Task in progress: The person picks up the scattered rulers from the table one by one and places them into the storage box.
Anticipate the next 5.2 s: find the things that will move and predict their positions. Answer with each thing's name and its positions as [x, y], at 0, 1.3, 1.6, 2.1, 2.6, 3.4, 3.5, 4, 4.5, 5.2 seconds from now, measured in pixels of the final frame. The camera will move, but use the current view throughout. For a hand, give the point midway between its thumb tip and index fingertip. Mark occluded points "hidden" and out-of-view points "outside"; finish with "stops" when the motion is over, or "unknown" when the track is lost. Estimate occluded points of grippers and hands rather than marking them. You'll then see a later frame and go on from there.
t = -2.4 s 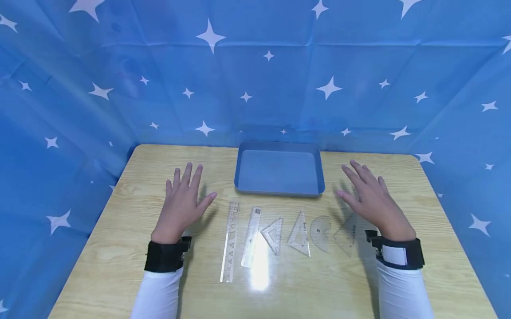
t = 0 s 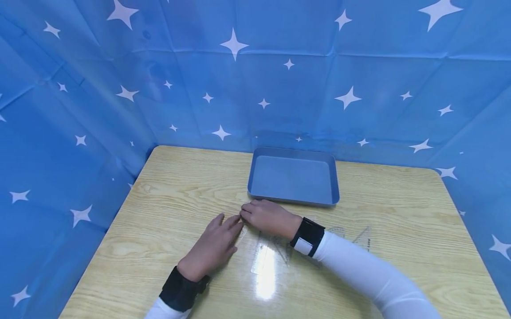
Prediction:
long clear stencil ruler: hidden [234, 229] [234, 228] [245, 204] [270, 188] [286, 185] [286, 187] [288, 191] stops
left hand: [238, 234] [223, 232] [224, 225] [236, 206] [253, 184] [272, 179] [273, 180] [276, 183] [275, 184] [269, 186]
right hand: [246, 214] [249, 213] [249, 214] [259, 199] [284, 188] [300, 186] [301, 187] [302, 189] [301, 190] [288, 191]

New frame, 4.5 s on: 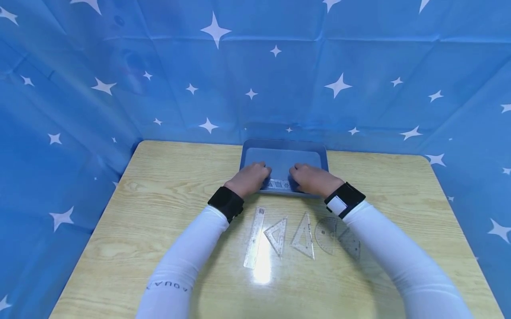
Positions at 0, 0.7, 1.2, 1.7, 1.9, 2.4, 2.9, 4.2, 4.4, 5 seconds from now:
short clear straight ruler: [255, 237] [255, 237] [255, 237] [253, 240] [251, 238] [245, 231] [242, 228] stops
left hand: [265, 177] [259, 180] [242, 201] [240, 215] [243, 222] [240, 236] [233, 232] [227, 228] stops
right hand: [292, 182] [279, 185] [263, 211] [257, 214] [256, 213] [254, 210] [254, 208] [259, 209] [260, 208] [261, 215]

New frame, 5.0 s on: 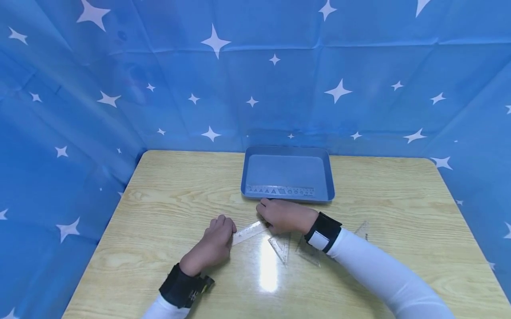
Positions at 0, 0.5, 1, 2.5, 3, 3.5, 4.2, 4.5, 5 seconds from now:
short clear straight ruler: [248, 233] [244, 233] [245, 224] [276, 178] [282, 179] [289, 182] stops
left hand: [230, 237] [229, 232] [232, 222] [263, 178] [270, 178] [275, 181] [275, 180] [272, 179] [266, 181]
right hand: [265, 221] [262, 219] [260, 217] [288, 181] [296, 179] [302, 183] [302, 183] [300, 183] [288, 211]

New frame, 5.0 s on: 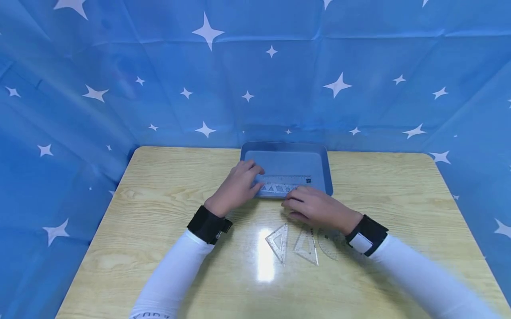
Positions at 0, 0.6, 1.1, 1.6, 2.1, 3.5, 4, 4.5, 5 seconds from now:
small clear isosceles set square: [279, 241] [279, 241] [275, 238] [272, 231] [270, 230] [269, 230] [268, 230] [268, 230] [267, 225]
left hand: [263, 179] [266, 209] [268, 235] [265, 236] [263, 230] [262, 231] [262, 231] [265, 228] [262, 223]
right hand: [286, 210] [280, 231] [282, 229] [285, 230] [274, 224] [273, 228] [273, 228] [271, 228] [269, 218]

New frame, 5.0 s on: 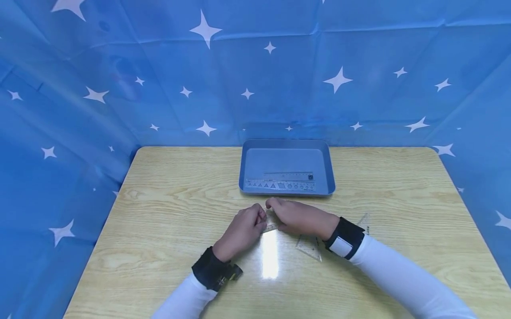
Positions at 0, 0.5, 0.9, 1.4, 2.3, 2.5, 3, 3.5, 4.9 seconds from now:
small clear isosceles set square: [270, 222] [267, 210] [267, 183] [268, 169] [268, 158] [267, 157] [268, 160] [267, 159] [263, 158]
left hand: [264, 221] [261, 207] [262, 182] [265, 168] [265, 158] [263, 156] [261, 160] [261, 161] [260, 166]
right hand: [271, 215] [271, 204] [274, 184] [274, 169] [271, 157] [270, 154] [279, 151] [284, 152] [301, 176]

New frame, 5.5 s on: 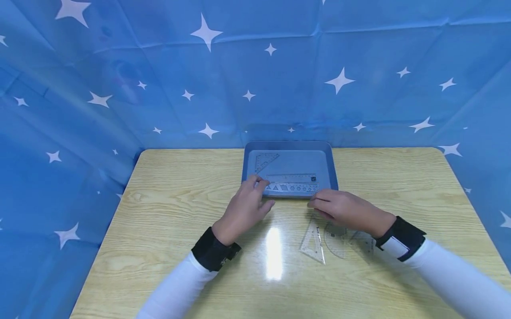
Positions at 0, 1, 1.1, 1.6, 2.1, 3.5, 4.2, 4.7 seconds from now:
clear 30-60 set square: [314, 243] [306, 243] [303, 242] [296, 238] [296, 235] [293, 233] [287, 229] [288, 226]
left hand: [270, 192] [288, 233] [289, 234] [289, 240] [288, 240] [286, 235] [280, 233] [279, 226]
right hand: [308, 209] [308, 227] [308, 228] [304, 229] [307, 229] [305, 230] [292, 225] [294, 226]

